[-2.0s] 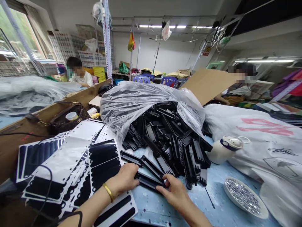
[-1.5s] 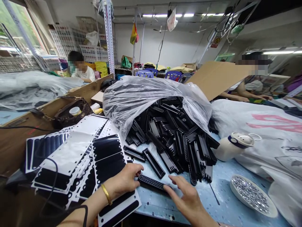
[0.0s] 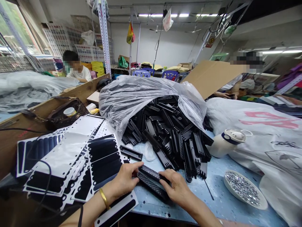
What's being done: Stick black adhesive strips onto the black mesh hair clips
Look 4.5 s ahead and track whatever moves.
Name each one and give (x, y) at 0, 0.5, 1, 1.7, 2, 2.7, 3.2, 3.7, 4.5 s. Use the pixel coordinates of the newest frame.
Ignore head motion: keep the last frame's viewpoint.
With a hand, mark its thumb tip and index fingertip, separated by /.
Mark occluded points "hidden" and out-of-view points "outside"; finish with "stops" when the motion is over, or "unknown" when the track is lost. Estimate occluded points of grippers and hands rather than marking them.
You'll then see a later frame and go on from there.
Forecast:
black mesh hair clip: (151, 185) (155, 183) (158, 185) (155, 195) (155, 195) (154, 186) (154, 196) (155, 184) (156, 183)
black mesh hair clip: (153, 175) (155, 178) (156, 180) (156, 183) (158, 168) (154, 174) stops
left hand: (137, 179)/(145, 165) (138, 180)/(144, 173) (143, 189)/(144, 179) (143, 184)/(146, 188) (140, 172)/(143, 172) (139, 172)/(141, 171) (137, 195)/(137, 191) (137, 182)/(142, 170) (140, 180)/(145, 165)
right hand: (161, 179)/(157, 175) (167, 197)/(161, 181) (169, 199)/(164, 176) (168, 190)/(162, 187) (167, 173)/(169, 173) (168, 181)/(174, 200) (166, 204)/(164, 194) (169, 190)/(168, 177) (201, 169)/(196, 167)

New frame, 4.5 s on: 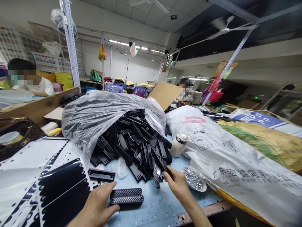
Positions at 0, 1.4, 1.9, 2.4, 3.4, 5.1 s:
black mesh hair clip: (101, 175) (101, 175) (101, 175) (101, 175) (101, 175) outside
black mesh hair clip: (159, 160) hidden hidden (123, 210) (128, 207) (129, 205)
white bowl of metal washers: (194, 179) (194, 179) (192, 180) (188, 181) stops
right hand: (163, 171)/(161, 170) (203, 190)/(204, 197) (194, 185)/(194, 187) (187, 188)/(191, 196) (142, 211)/(139, 188) unknown

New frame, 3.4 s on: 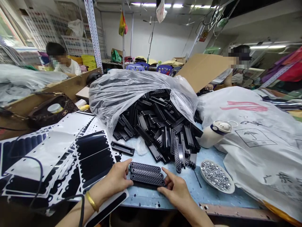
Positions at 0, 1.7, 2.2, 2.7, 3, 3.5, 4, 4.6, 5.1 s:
black mesh hair clip: (147, 173) (147, 172) (147, 172) (147, 172) (146, 168) stops
black mesh hair clip: (123, 149) (142, 199) (147, 188) (147, 186) (147, 181) stops
black mesh hair clip: (147, 180) (148, 179) (148, 179) (148, 179) (146, 174) stops
left hand: (129, 182)/(133, 173) (125, 207)/(130, 196) (128, 188)/(128, 188) (125, 185)/(132, 173) (126, 184)/(137, 165) (127, 172)/(135, 157) (127, 166)/(133, 158) (129, 165)/(135, 157) (129, 174)/(137, 167)

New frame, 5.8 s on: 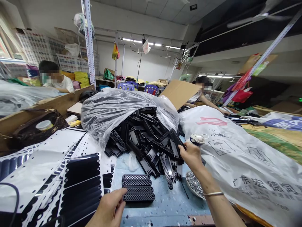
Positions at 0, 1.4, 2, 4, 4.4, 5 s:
black mesh hair clip: (178, 142) (137, 203) stops
left hand: (122, 199)/(129, 190) (116, 208)/(126, 193) (118, 204)/(123, 198) unknown
right hand: (178, 145)/(178, 147) (151, 206)/(153, 209) (150, 210)/(149, 201) (196, 181)/(198, 186) unknown

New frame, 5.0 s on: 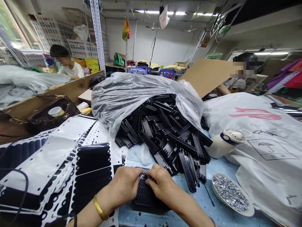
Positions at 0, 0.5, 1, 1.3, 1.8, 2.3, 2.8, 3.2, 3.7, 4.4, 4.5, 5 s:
pinch of small metal washers: (146, 175) (151, 178) stops
left hand: (137, 177)/(144, 179) (139, 176)/(144, 181) (138, 170)/(143, 175) (137, 173)/(142, 169) (137, 174)/(141, 171) (137, 174)/(141, 171) (137, 173)/(141, 172) (137, 173)/(140, 170) (140, 168)/(138, 169) stops
right hand: (150, 180)/(144, 181) (159, 174)/(154, 176) (163, 170)/(160, 172) (159, 171)/(157, 173) (162, 173)/(164, 177) (162, 173)/(166, 177) (164, 172)/(165, 177) (162, 174)/(165, 178) (162, 174)/(163, 178) stops

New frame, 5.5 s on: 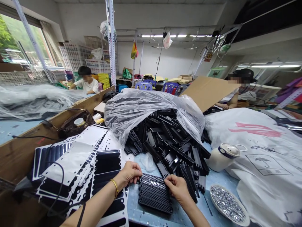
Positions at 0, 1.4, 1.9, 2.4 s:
right hand: (164, 180)/(164, 184) (162, 187)/(161, 184) (179, 210)/(176, 201) (176, 199)/(170, 194)

